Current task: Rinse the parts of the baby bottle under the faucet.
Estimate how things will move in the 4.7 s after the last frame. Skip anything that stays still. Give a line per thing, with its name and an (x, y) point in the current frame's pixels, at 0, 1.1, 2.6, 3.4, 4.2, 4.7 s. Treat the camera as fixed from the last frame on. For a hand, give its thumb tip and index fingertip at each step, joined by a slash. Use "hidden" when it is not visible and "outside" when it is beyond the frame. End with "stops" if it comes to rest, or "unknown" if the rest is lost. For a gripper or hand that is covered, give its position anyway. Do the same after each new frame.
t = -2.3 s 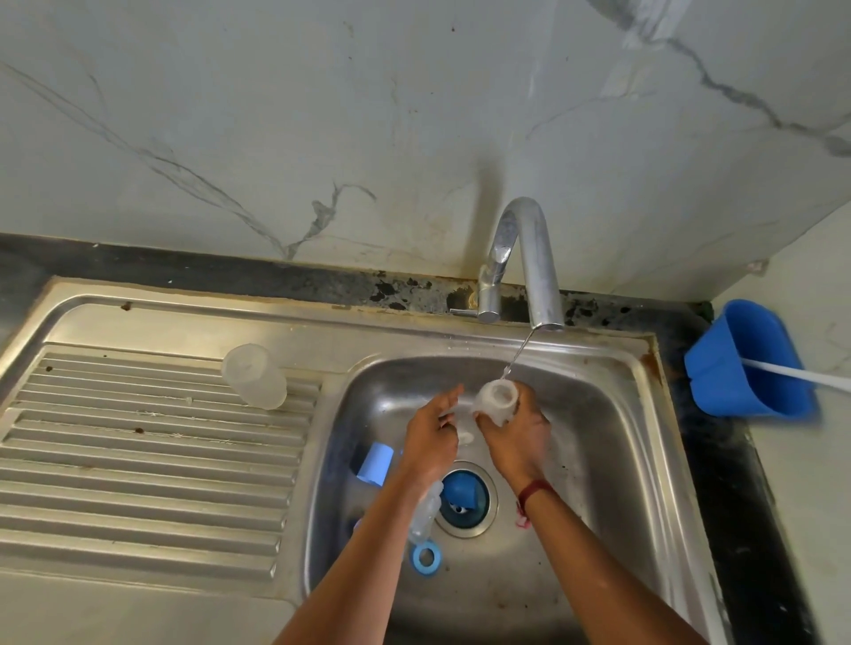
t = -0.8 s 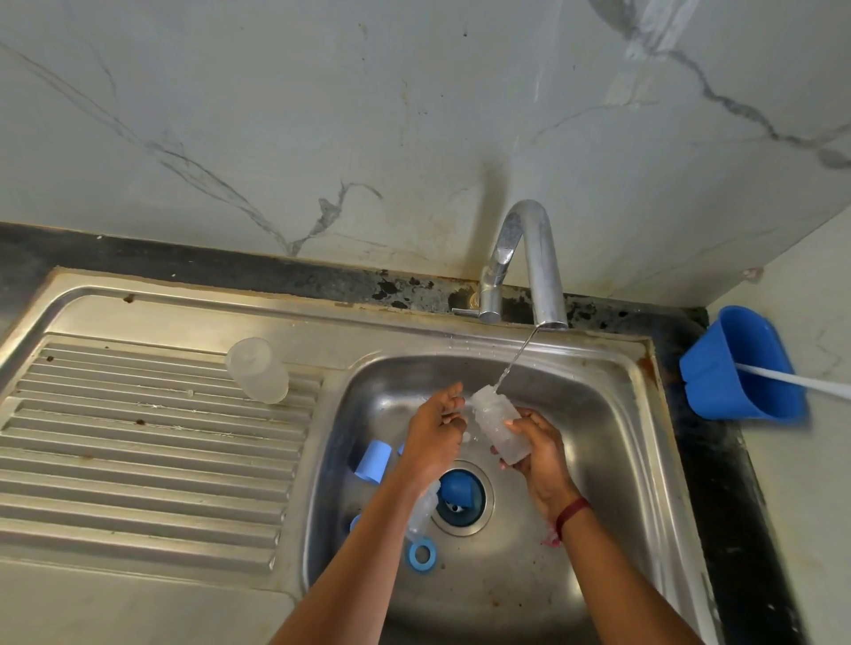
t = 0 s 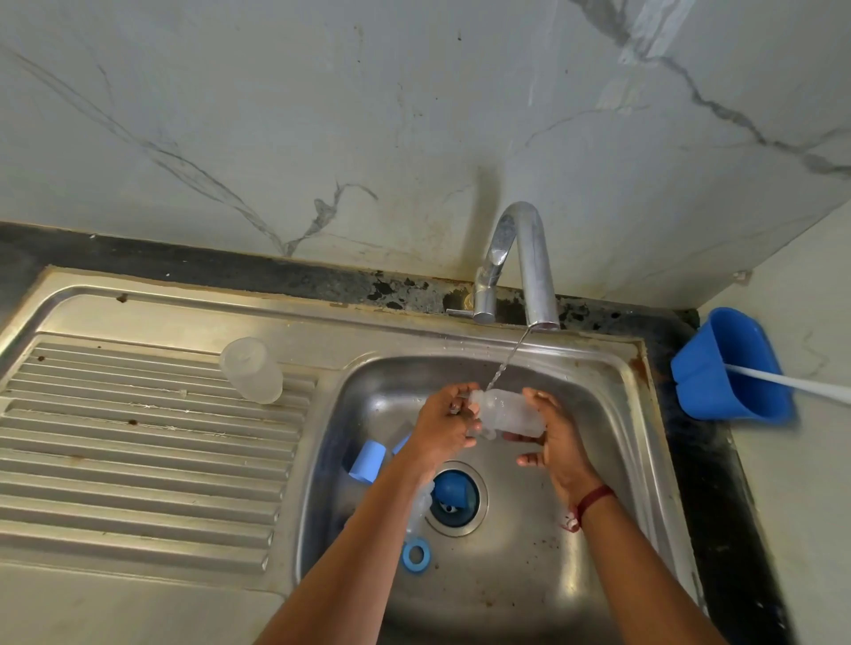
plain translucent baby bottle: (509, 414) (494, 397) (495, 389) (493, 394) (476, 402) (487, 395)
left hand: (477, 417)/(484, 392) (460, 388)/(477, 415) (455, 400)/(453, 371) (461, 392)/(466, 393) (427, 413)/(421, 395) (426, 414)/(417, 395)
right hand: (525, 389)/(518, 391) (501, 407)/(514, 377) (471, 411)/(499, 365) (479, 412)/(503, 376) (462, 418)/(485, 383) (472, 408)/(498, 374)

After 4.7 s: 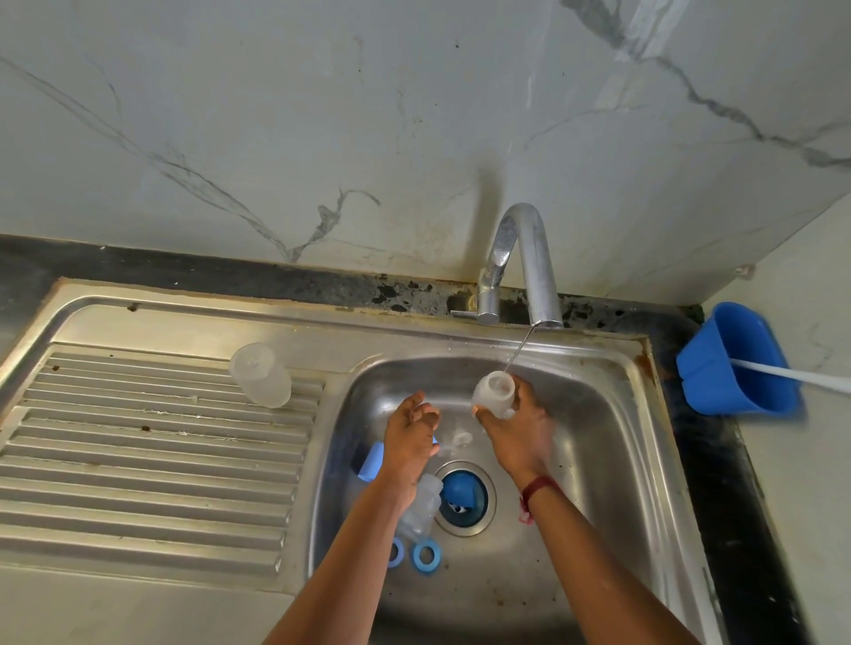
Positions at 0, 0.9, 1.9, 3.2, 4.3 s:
plain translucent baby bottle: (493, 395) (499, 432) (452, 460) (166, 365) (160, 360)
left hand: (433, 414)/(423, 396) (432, 440)/(428, 414) (396, 492)/(398, 472) (103, 413)/(97, 402) (94, 410)/(81, 400)
right hand: (479, 408)/(503, 374) (486, 449)/(519, 428) (439, 488)/(469, 434) (133, 379)/(152, 327) (131, 379)/(151, 312)

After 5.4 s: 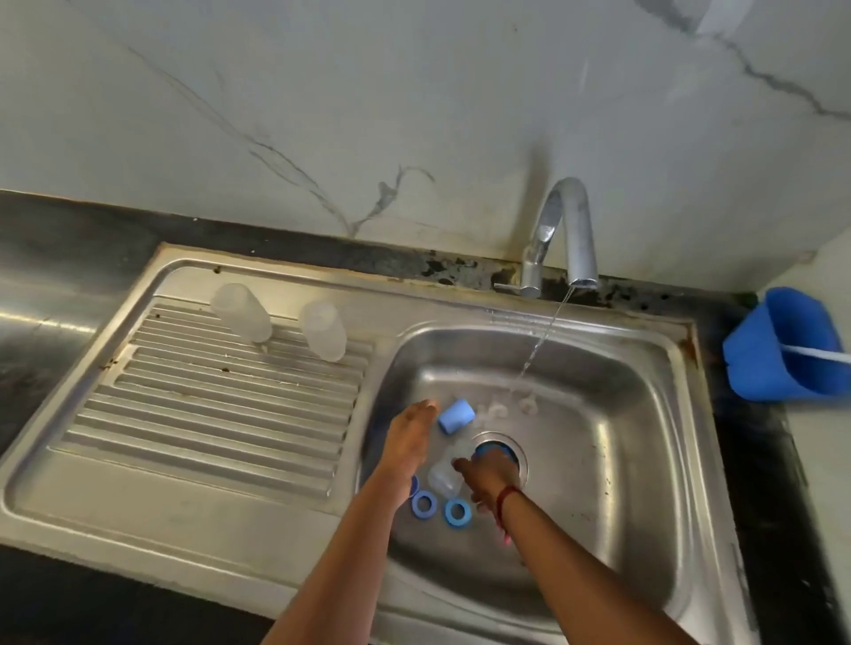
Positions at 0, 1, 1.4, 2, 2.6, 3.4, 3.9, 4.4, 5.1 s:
baby bottle with colorful print: (449, 472) (521, 400) (533, 371) (531, 373) (534, 376) (552, 367) (548, 363) (550, 358) (532, 363)
left hand: (436, 404)/(441, 412) (462, 395)/(468, 391) (452, 393)/(458, 390) (469, 383)/(475, 388) (512, 362)/(514, 333) (525, 336)/(525, 366) (475, 373)/(481, 365) (521, 361)/(518, 351) (474, 382)/(475, 379)
right hand: (451, 462)/(469, 476) (504, 408)/(524, 398) (512, 383)/(536, 364) (512, 381)/(538, 362) (528, 383)/(530, 360) (573, 347)/(561, 351) (571, 336)/(547, 357) (555, 346)/(555, 335) (516, 377)/(537, 341)

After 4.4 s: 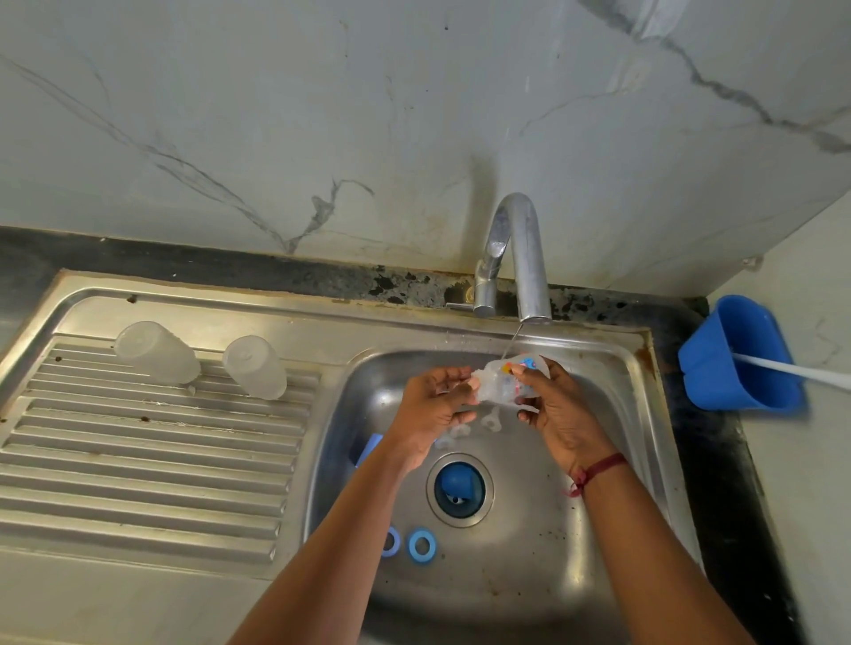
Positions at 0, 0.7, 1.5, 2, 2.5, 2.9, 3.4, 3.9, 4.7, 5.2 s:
baby bottle with colorful print: (509, 380) (490, 385) (499, 373) (510, 376) (504, 375) (482, 422) (435, 443) (439, 474) (230, 371) (66, 327)
left hand: (478, 388)/(475, 376) (431, 410)/(432, 406) (451, 381)/(452, 376) (464, 385)/(470, 358) (428, 395)/(427, 379) (464, 417)/(460, 395) (400, 463)/(429, 479) (351, 475)/(364, 482) (93, 428)/(108, 433) outside
right hand: (513, 370)/(513, 357) (474, 404)/(495, 363) (504, 376)/(499, 369) (485, 396)/(515, 361) (474, 392)/(509, 362) (469, 451)/(489, 407) (431, 500)/(443, 460) (412, 515)/(436, 482) (152, 411)/(185, 340) outside

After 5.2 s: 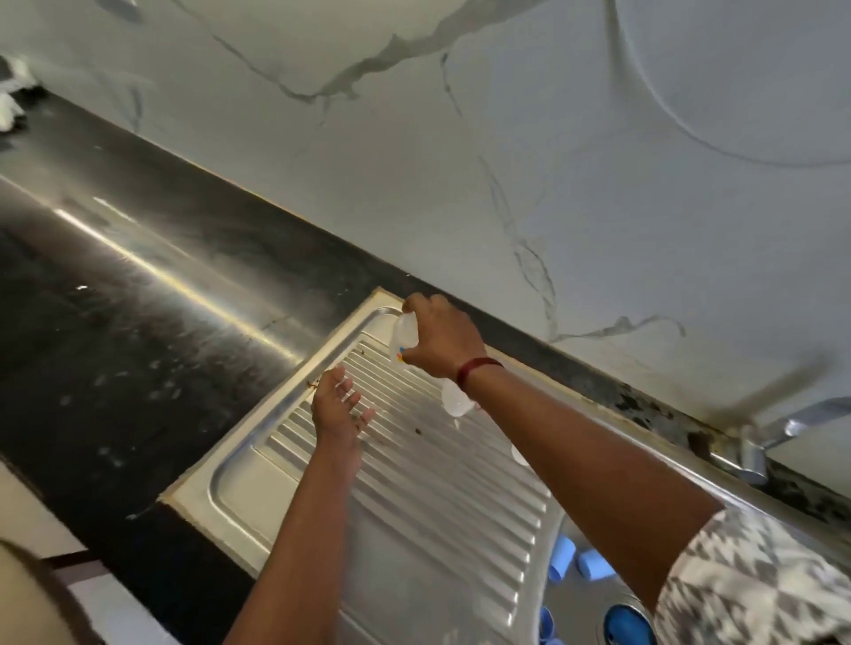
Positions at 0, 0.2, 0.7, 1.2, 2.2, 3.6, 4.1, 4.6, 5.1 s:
baby bottle with colorful print: (406, 338) (399, 352) (390, 352) stops
clear bottle nipple: (686, 585) (686, 585) (686, 585) (686, 585) (686, 585) (688, 583) (712, 554) (741, 550) (745, 542)
left hand: (343, 371)/(353, 367) (336, 370)/(345, 370) (328, 370)/(339, 371) (354, 363)/(361, 362) (667, 641)/(684, 642) (639, 573)/(642, 567) (682, 560)/(679, 520) (713, 553)/(728, 555) (741, 554)/(748, 564)
right hand: (397, 351)/(405, 307) (394, 355)/(397, 318) (378, 355)/(385, 316) (395, 353)/(400, 312) outside (693, 591)/(688, 582) (723, 563)/(711, 542) (727, 557)/(732, 528) (741, 550)/(726, 527)

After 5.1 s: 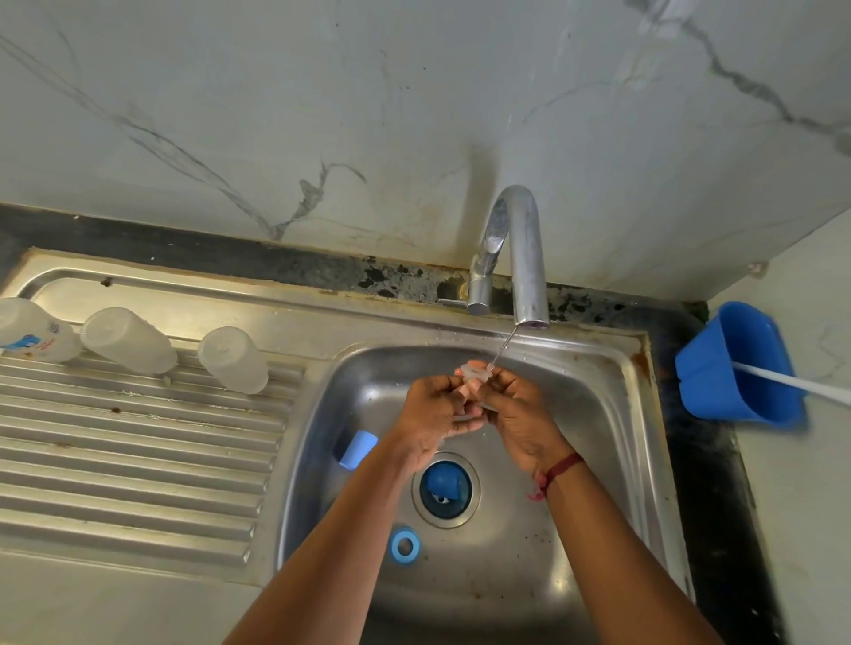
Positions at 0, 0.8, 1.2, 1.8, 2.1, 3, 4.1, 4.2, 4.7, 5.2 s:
clear bottle nipple: (475, 376) (467, 382) (474, 378) (480, 378) (482, 392) (447, 476) (248, 430) (246, 429) (256, 431) (256, 431)
left hand: (474, 389)/(483, 395) (466, 387)/(462, 366) (458, 368)/(474, 389) (429, 389)/(437, 394) (434, 402)/(438, 403) (366, 509)/(371, 499) (160, 443)/(154, 444) (164, 446)/(159, 447) (233, 452)/(232, 454) (374, 479)/(379, 478)
right hand: (469, 386)/(465, 368) (473, 387)/(474, 378) (464, 387)/(468, 370) (474, 385)/(478, 363) (475, 395)/(481, 387) (437, 488)/(449, 474) (252, 427)/(246, 414) (249, 424)/(244, 412) (306, 457)/(295, 431) (448, 505)/(438, 489)

